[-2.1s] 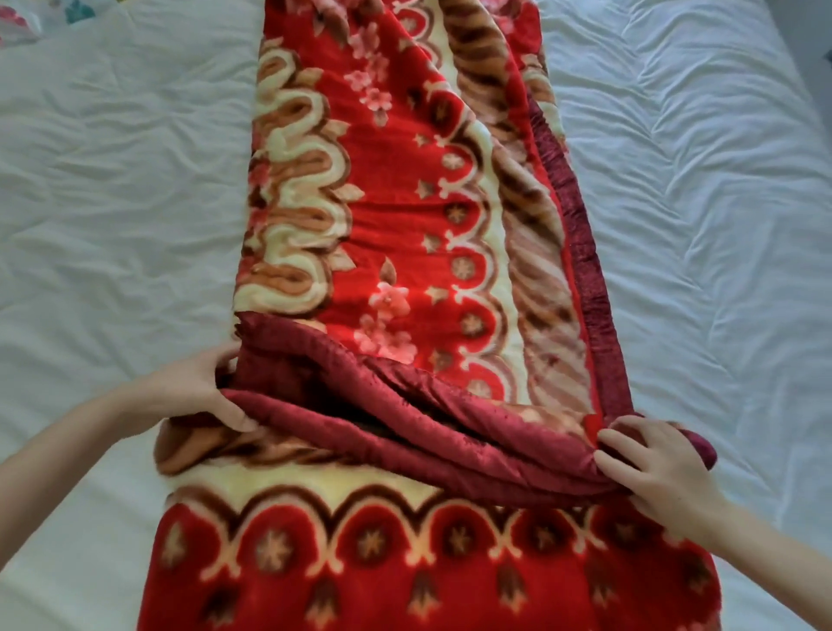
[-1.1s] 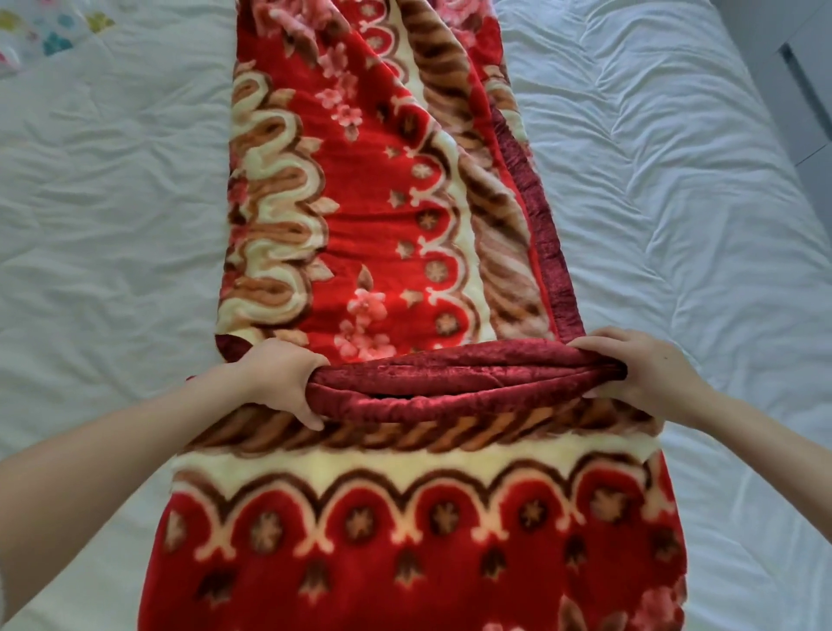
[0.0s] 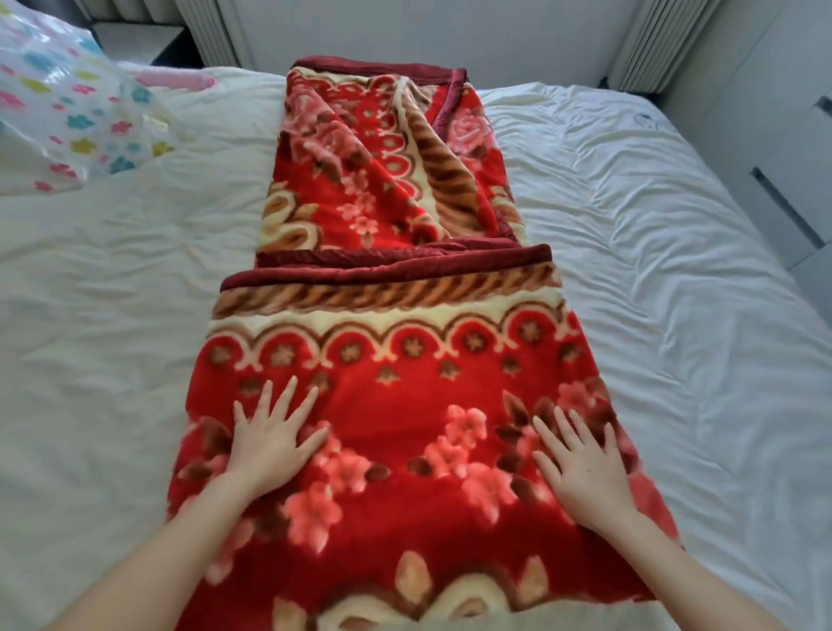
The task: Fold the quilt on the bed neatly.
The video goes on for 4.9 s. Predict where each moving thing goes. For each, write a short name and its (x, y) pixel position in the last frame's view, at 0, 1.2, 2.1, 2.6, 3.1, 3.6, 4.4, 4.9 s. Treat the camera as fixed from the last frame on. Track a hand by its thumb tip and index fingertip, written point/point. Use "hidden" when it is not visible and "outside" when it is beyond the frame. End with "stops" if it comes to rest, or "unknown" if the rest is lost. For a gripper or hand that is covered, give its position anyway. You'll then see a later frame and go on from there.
red floral quilt: (403, 338) (331, 274) stops
left hand: (331, 426)/(313, 383) outside outside outside outside outside outside outside

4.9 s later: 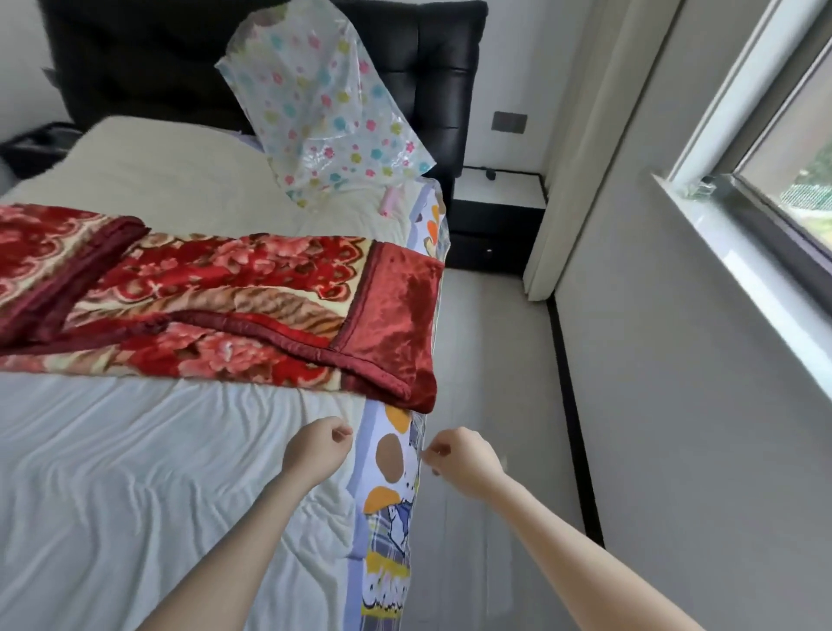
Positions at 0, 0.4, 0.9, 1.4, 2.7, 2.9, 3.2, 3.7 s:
red floral quilt: (195, 312) (195, 312) (195, 312) (285, 288) (307, 282) (311, 257) (290, 235) (203, 233)
left hand: (346, 432)/(350, 429) (355, 395)/(361, 394) (371, 371)/(376, 369) (347, 371)/(345, 373) (400, 346)/(394, 355) (387, 319)/(388, 325) (355, 297)/(332, 285) (195, 253)/(178, 265)
right hand: (429, 451)/(435, 467) (415, 390)/(420, 399) (424, 359)/(429, 369) (382, 380)/(379, 352) (425, 340)/(421, 366) (425, 296)/(417, 312) (384, 258)/(385, 255) (192, 221)/(197, 221)

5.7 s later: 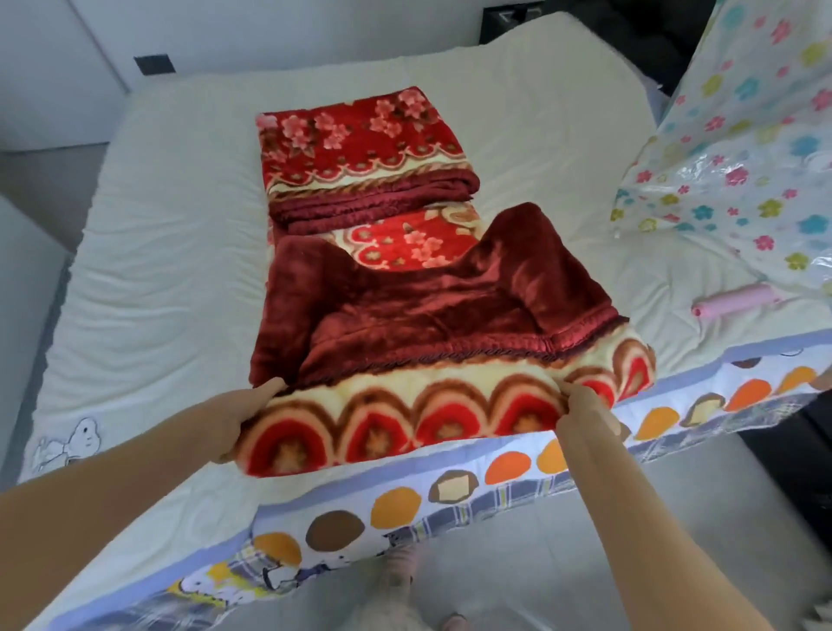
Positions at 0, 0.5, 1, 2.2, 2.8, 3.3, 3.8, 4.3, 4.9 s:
red floral quilt: hidden hidden (362, 235) (378, 234) (372, 238) (374, 242) (369, 242) (363, 231) (360, 193)

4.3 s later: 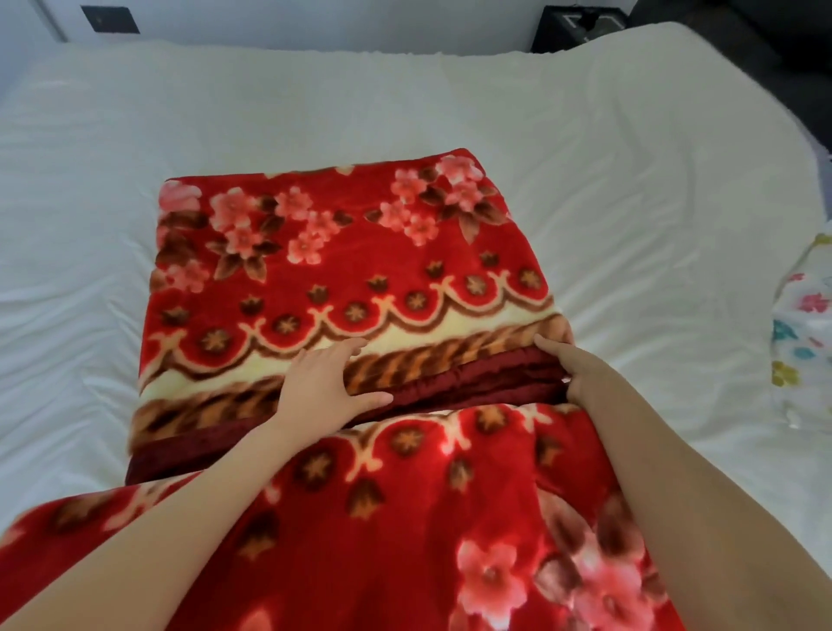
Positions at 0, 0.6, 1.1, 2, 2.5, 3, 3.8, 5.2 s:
red floral quilt: (351, 410) (345, 366) (334, 300) (345, 383) (317, 514) (329, 490) (336, 501) hidden
left hand: (395, 392)/(367, 336) (389, 343)/(362, 249) (175, 102)/(156, 26) (287, 391)/(296, 339) outside/(39, 526) (6, 471)/(11, 491) outside unknown
right hand: (526, 341)/(529, 351) (512, 146)/(547, 143) (538, 51)/(557, 50) (510, 306)/(530, 318) (637, 472)/(652, 446) (655, 407)/(662, 442) outside unknown

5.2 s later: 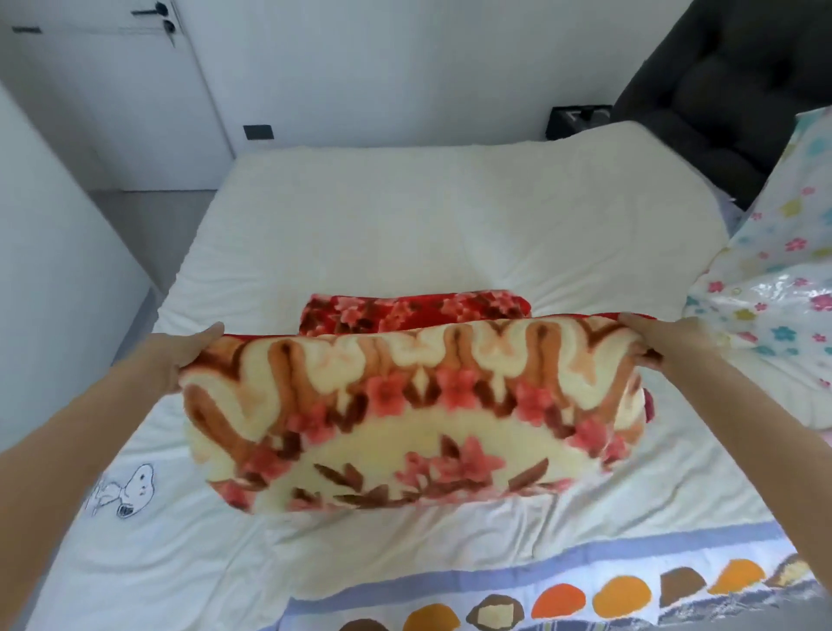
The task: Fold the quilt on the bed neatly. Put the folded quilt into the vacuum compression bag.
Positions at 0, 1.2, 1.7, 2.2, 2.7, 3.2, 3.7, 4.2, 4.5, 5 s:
red floral quilt: (416, 397) (413, 299) (412, 298) (515, 288) stops
flower-print vacuum compression bag: (774, 260) (774, 260) (774, 260) (774, 260) (774, 260) (774, 260) outside outside (809, 315) (778, 321)
left hand: (221, 320)/(210, 345) (384, 285)/(379, 272) (377, 275)/(371, 262) (513, 265)/(510, 247) (749, 322)/(748, 305) (745, 377)/(755, 359) (729, 335)/(734, 338) (681, 314)/(673, 319) (663, 354)/(657, 363) (599, 356)/(598, 358)
right hand: (619, 312)/(639, 327) (470, 281)/(475, 273) (509, 288)/(518, 278) (652, 359)/(649, 364) outside outside outside (741, 346)/(760, 359) (663, 378)/(674, 382) (750, 332)/(739, 340)

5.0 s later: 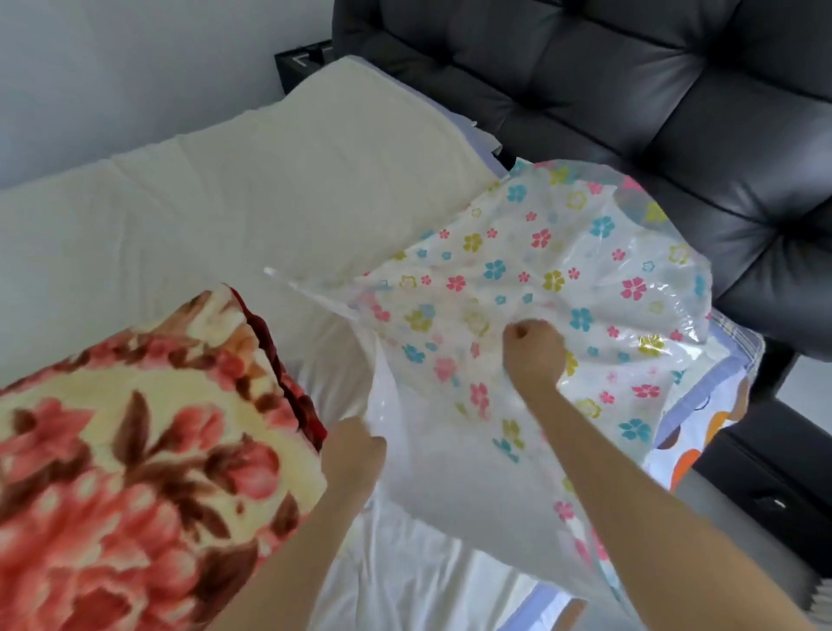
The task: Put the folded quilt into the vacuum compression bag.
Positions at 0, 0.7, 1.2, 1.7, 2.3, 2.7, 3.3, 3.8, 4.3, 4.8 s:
red floral quilt: (130, 481) (130, 481) (130, 481) (130, 481) outside (94, 516) (35, 552) outside outside outside
flower-print vacuum compression bag: (533, 345) (539, 324) (527, 337) (503, 359) stops
left hand: (371, 441)/(368, 447) (386, 198)/(347, 106) (412, 272)/(411, 268) (168, 398)/(163, 370) outside/(3, 418) (83, 424)/(88, 391) outside outside outside/(33, 596) outside/(23, 583)
right hand: (519, 333)/(512, 351) (525, 171)/(519, 193) (505, 355)/(504, 368) (446, 421)/(459, 402) (217, 581)/(290, 592) (220, 552)/(267, 534) (262, 540)/(309, 513) outside outside (178, 573)/(260, 488)

